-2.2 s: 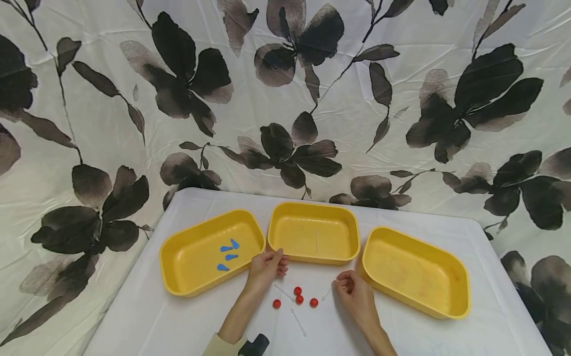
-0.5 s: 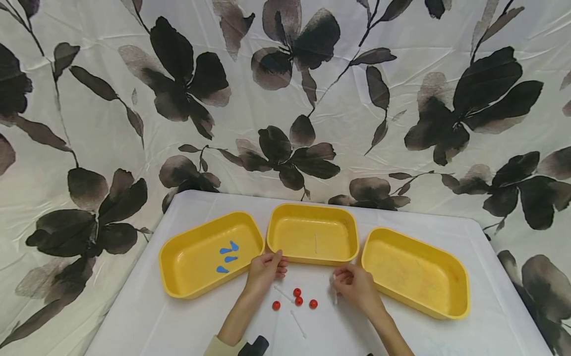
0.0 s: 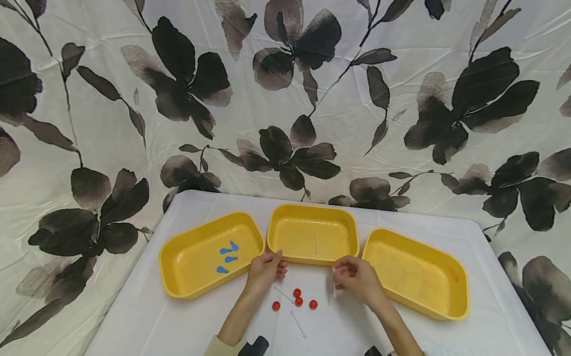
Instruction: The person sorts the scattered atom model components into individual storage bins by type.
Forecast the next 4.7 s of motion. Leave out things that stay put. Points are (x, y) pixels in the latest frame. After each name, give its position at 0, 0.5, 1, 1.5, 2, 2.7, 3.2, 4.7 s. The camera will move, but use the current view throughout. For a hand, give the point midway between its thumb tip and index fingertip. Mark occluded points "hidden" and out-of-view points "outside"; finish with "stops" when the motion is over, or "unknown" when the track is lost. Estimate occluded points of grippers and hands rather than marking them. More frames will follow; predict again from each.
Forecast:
thin white stick: (335, 281) (333, 271) (331, 262) (328, 251) (326, 243) (322, 240) (322, 243) hidden
right hand: (325, 270) (324, 260) (324, 249) (321, 240) (319, 231) (315, 232) (315, 235) (317, 240)

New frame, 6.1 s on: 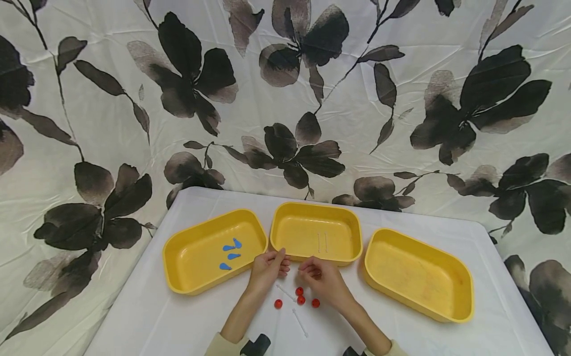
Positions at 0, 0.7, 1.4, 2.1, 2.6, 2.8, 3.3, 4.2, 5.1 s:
thin white stick: (285, 293) (285, 293) (283, 291) (281, 294) (281, 296) (281, 296) (288, 290) (298, 266) (305, 244)
right hand: (291, 271) (280, 286) (278, 289) (279, 292) (279, 294) (279, 293) (282, 285) (292, 262) (297, 234)

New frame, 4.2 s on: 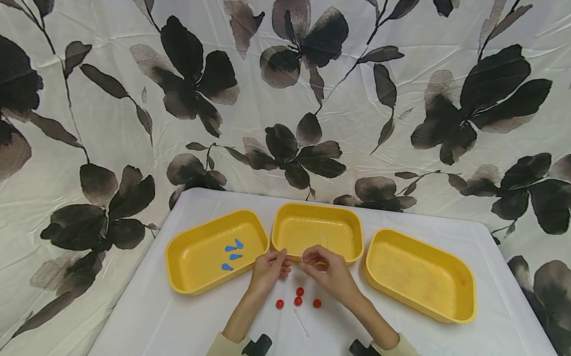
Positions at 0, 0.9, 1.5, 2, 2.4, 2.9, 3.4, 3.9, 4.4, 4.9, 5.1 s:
thin white stick: (299, 266) (306, 244) (307, 238) (307, 238) (309, 238) (311, 239) hidden hidden hidden hidden hidden
right hand: (294, 262) (299, 234) (299, 227) (298, 227) (300, 231) (300, 235) (302, 235) (304, 237) (308, 239) (312, 244) (312, 248)

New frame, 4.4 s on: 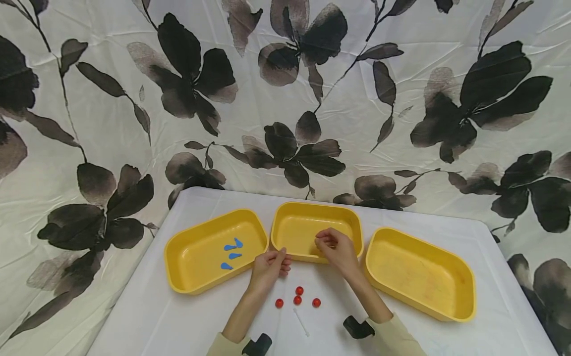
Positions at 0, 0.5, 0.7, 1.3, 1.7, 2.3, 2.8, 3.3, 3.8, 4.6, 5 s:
thin white stick: (301, 321) (301, 321) (301, 321) (301, 321) (301, 321) (301, 321) (301, 321) (300, 320) (300, 313) (299, 295) (304, 287)
right hand: (308, 239) (311, 243) (312, 247) (307, 268) (305, 282) (298, 301) (290, 314) (291, 319) (294, 313) (294, 295) (297, 286)

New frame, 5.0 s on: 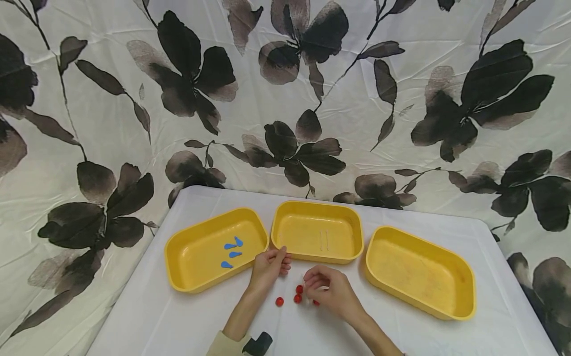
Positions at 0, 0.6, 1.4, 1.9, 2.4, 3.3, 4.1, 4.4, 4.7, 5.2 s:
thin white stick: (304, 286) (308, 268) (308, 248) (308, 240) stops
right hand: (297, 284) (300, 260) (301, 239) (301, 229) (300, 228) (297, 234) (308, 238) (311, 238) (317, 239) (329, 241)

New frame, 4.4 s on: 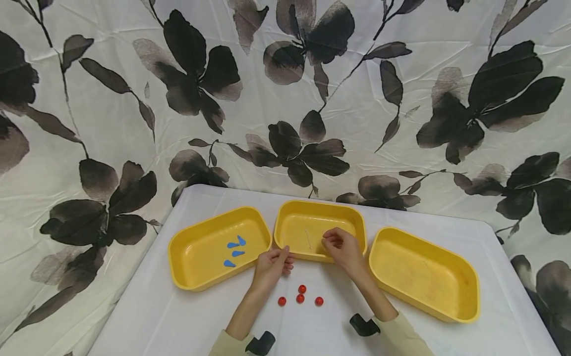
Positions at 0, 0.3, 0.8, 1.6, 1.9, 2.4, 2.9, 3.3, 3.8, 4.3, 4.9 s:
small red atom ball: (282, 301) (282, 301) (282, 301) (282, 301) (282, 301) (282, 301) (282, 301) (282, 301) (281, 301) (281, 301) (288, 284)
left hand: (283, 250) (283, 250) (284, 249) (282, 251) (282, 252) (283, 259) (283, 268) (282, 279) (280, 292) (281, 297) (288, 279)
right hand: (314, 238) (320, 240) (332, 242) (355, 248) (364, 247) (382, 249) (405, 250) (428, 253) (452, 261) (467, 268) (467, 275)

